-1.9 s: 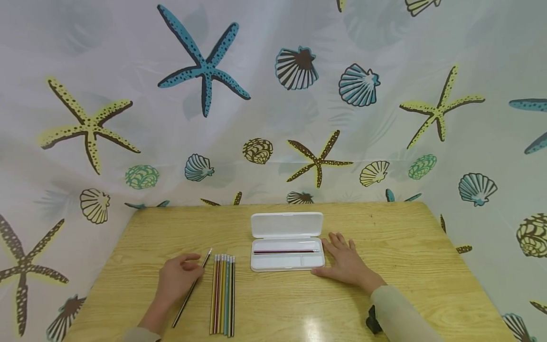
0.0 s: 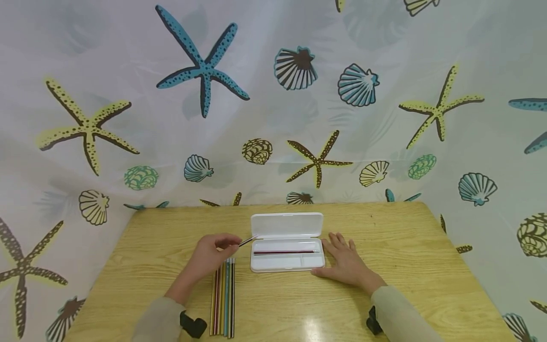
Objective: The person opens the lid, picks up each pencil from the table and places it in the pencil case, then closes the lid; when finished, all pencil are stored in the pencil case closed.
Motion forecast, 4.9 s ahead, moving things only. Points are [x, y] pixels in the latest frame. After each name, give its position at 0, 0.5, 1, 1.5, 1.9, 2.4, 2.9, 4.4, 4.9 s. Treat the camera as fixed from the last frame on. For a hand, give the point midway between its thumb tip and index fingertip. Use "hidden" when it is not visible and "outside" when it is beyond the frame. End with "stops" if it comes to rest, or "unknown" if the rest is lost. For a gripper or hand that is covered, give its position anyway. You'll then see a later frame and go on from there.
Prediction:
black striped pencil: [225, 254] [241, 243] [258, 239] [275, 241] [283, 243] [287, 243] [286, 248] stops
left hand: [230, 237] [243, 231] [259, 230] [274, 232] [282, 234] [285, 235] [285, 238] [246, 230] [222, 237]

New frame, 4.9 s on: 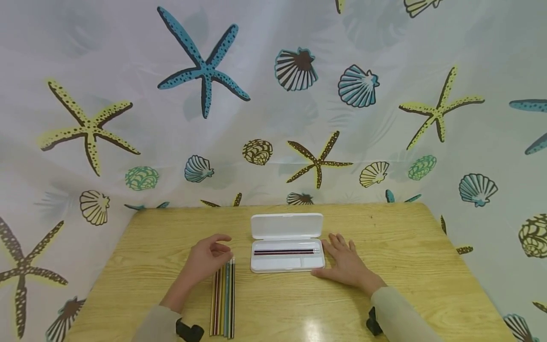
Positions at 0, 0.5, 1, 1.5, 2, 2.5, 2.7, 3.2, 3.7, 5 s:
yellow pencil: [213, 296] [213, 296] [213, 296] [213, 296] [213, 296] [211, 296] [209, 297] [208, 296] [199, 294] [212, 260]
left hand: [222, 238] [209, 246] [206, 251] [207, 253] [208, 254] [207, 253] [206, 252] [202, 251] [202, 248] [219, 240]

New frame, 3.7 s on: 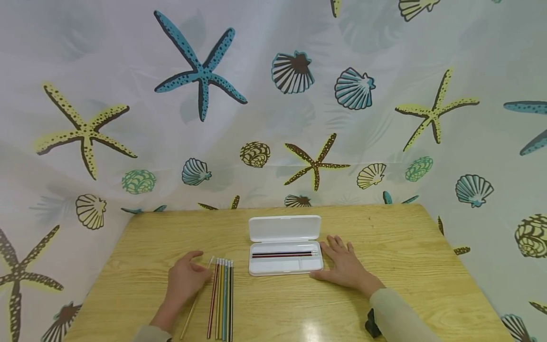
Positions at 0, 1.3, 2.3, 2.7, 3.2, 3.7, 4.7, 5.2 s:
yellow pencil: [197, 298] [210, 263] [250, 247] [264, 245] [275, 246] [282, 248] stops
left hand: [200, 252] [216, 243] [257, 237] [269, 237] [279, 237] [285, 239] stops

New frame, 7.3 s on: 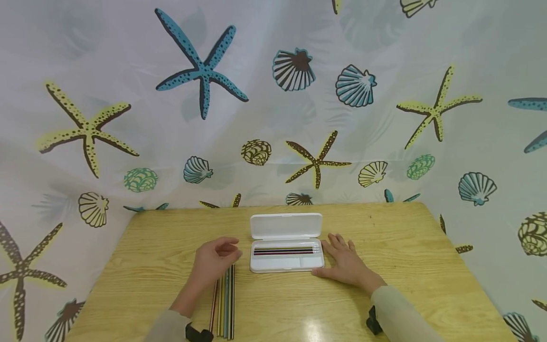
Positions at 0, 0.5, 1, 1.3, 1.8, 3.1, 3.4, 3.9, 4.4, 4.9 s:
red striped pencil: [215, 296] [215, 296] [215, 296] [215, 296] [213, 297] [201, 294] [198, 290] [205, 273] [217, 265] [232, 254]
left hand: [230, 239] [214, 245] [208, 254] [209, 257] [207, 259] [202, 258] [202, 256] [208, 252] [220, 248] [236, 240]

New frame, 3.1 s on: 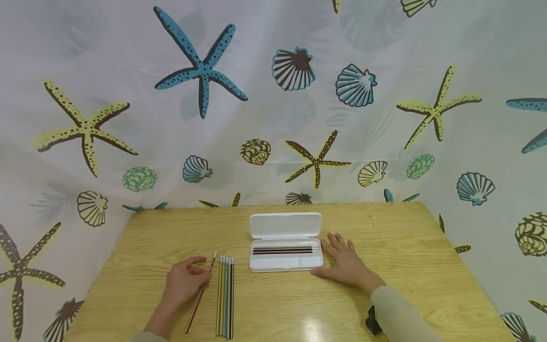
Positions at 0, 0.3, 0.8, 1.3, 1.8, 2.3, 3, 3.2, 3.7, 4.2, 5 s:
red striped pencil: [201, 293] [197, 289] [205, 272] [216, 264] [231, 254] [252, 248] [270, 242] [275, 240] [283, 242] stops
left hand: [201, 257] [201, 255] [207, 251] [220, 247] [235, 240] [253, 236] [273, 232] [276, 231] [284, 234] stops

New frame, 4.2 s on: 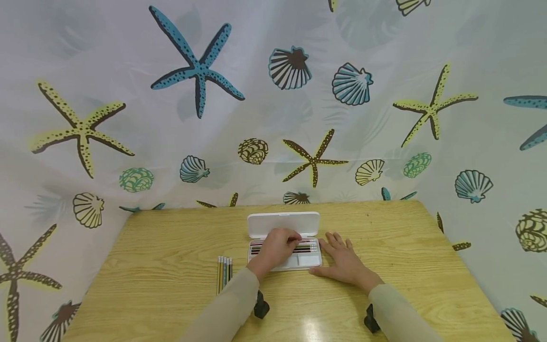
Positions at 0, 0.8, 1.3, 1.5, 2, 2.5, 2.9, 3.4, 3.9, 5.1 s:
left hand: [284, 234] [282, 235] [277, 232] [269, 232] [250, 236] [228, 242] [215, 248] [207, 255] stops

